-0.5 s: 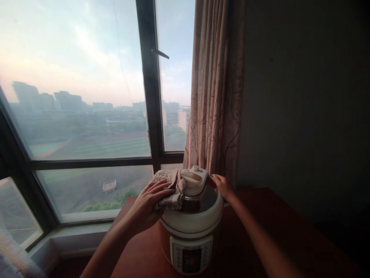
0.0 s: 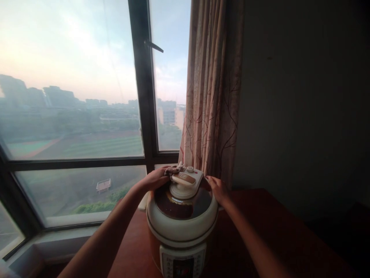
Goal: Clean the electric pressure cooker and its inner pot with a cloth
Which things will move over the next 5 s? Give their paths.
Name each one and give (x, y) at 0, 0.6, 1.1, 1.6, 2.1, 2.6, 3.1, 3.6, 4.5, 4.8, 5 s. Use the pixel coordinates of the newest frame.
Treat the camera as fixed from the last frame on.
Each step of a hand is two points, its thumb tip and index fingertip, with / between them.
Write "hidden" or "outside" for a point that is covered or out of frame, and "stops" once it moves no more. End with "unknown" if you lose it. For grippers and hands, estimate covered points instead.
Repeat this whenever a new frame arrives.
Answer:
patterned beige cleaning cloth: (173, 171) (193, 161) (173, 168) (197, 169) (168, 169) (157, 188) (158, 191) (154, 196) (171, 164) (203, 161) (212, 169)
left hand: (175, 178)/(180, 172) (187, 164)/(190, 166) (170, 174)/(177, 171) (191, 173)/(187, 174) (166, 178)/(170, 177) (162, 208)/(174, 192) (161, 213)/(172, 191) (161, 219)/(169, 195) (174, 168)/(176, 172) (199, 164)/(200, 167) (206, 171)/(204, 170)

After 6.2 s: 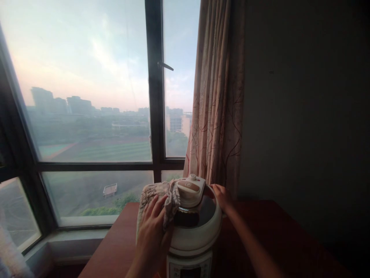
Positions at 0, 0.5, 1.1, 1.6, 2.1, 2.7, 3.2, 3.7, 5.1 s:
patterned beige cleaning cloth: (158, 202) (196, 221) (167, 195) (168, 190) (169, 186) (191, 176) (206, 170) (195, 167) hidden
left hand: (171, 220)/(174, 198) (208, 245)/(219, 229) (163, 204)/(168, 187) unknown
right hand: (213, 185)/(207, 189) (213, 184)/(208, 188) (214, 184)/(209, 189) (214, 185)/(209, 189) (214, 184)/(209, 189) (214, 184)/(208, 190) (214, 184)/(210, 192) (214, 184)/(209, 189) (243, 231)/(240, 223)

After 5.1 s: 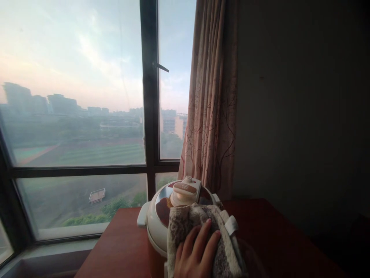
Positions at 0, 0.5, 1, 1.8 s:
patterned beige cleaning cloth: hidden (236, 234) (252, 206) (211, 198)

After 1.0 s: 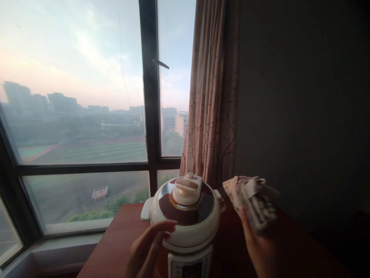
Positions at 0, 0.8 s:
patterned beige cleaning cloth: (252, 201) (212, 193)
right hand: (243, 221)/(242, 207) (217, 206)/(213, 188)

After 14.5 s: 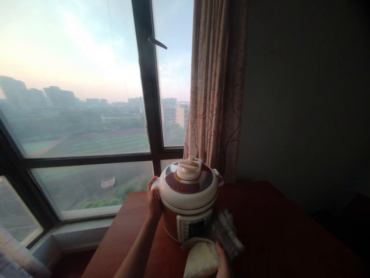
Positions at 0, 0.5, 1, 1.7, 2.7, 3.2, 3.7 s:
patterned beige cleaning cloth: (213, 246) (193, 207) (203, 247) (184, 189) (157, 240) (154, 222) (152, 209)
right hand: (215, 242)/(203, 233) (194, 236)/(186, 216) (206, 271)/(193, 259) (171, 216)/(165, 194) (161, 254)/(155, 242) (221, 171)/(213, 170) (214, 168)/(210, 172)

